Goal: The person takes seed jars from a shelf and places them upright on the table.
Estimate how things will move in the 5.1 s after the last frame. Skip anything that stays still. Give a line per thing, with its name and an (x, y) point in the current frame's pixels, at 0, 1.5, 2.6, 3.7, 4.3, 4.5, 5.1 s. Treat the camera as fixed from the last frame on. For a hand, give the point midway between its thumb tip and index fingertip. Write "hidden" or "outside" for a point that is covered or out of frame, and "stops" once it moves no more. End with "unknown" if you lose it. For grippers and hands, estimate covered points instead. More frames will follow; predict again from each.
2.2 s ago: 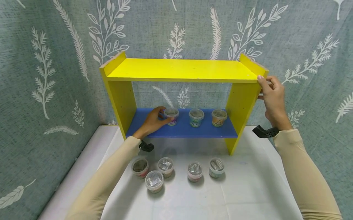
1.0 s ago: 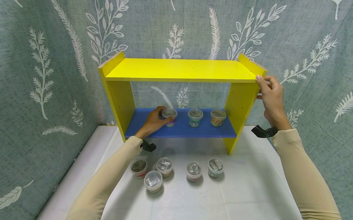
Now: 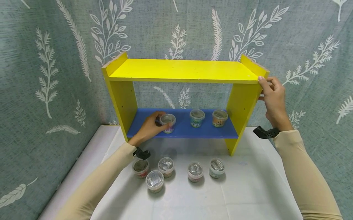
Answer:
seed jar with purple label: (168, 123) (172, 143) (177, 159) (180, 171) (181, 176) (182, 176) (181, 179)
left hand: (165, 119) (170, 140) (174, 156) (176, 170) (177, 173) (178, 175) (178, 177)

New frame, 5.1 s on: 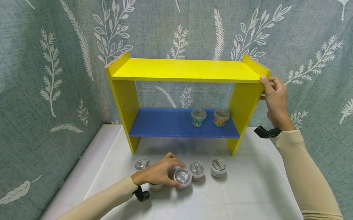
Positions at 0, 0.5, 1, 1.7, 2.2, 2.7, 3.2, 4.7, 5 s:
left hand: (179, 176) (178, 177) (178, 164) (181, 142) (185, 130) (187, 121) (190, 114) (195, 113) (195, 114)

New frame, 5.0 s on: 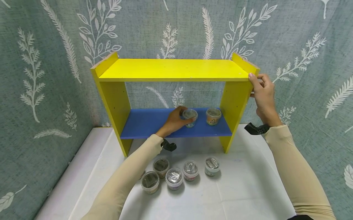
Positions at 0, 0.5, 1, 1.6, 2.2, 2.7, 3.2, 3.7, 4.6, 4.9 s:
seed jar with teal label: (190, 118) (189, 120) (188, 123) (189, 130) (190, 136) (193, 144) (197, 150) (200, 158) (206, 166) (206, 168)
left hand: (187, 114) (186, 116) (184, 119) (186, 127) (187, 132) (190, 140) (193, 148) (197, 156) (202, 164) (202, 166)

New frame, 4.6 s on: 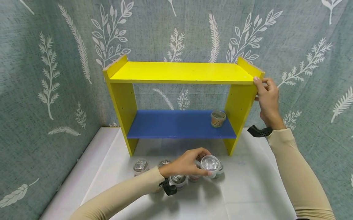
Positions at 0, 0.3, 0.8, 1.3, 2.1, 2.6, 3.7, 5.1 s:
seed jar with teal label: (210, 166) (210, 169) (212, 174) (212, 176) (214, 179) (212, 179) stops
left hand: (206, 164) (207, 166) (208, 172) (208, 175) (210, 176) (208, 178) (207, 159) (210, 115)

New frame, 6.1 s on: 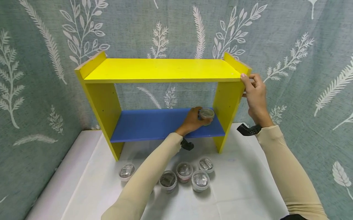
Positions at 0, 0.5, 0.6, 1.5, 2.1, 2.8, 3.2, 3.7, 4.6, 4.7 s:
seed jar with orange label: (206, 116) (205, 116) (204, 117) (202, 124) (206, 130) (214, 143) (221, 154) (225, 164) (225, 178) (225, 179)
left hand: (202, 113) (201, 114) (201, 115) (198, 121) (202, 127) (210, 140) (217, 152) (221, 162) (221, 176) (220, 177)

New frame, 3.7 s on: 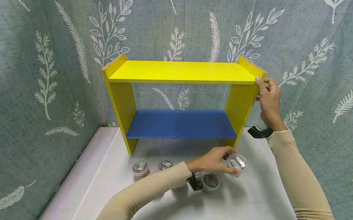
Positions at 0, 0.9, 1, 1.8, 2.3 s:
seed jar with orange label: (237, 164) (236, 179) (236, 179) (233, 185) (233, 185)
left hand: (232, 163) (232, 178) (231, 179) (228, 184) (228, 183)

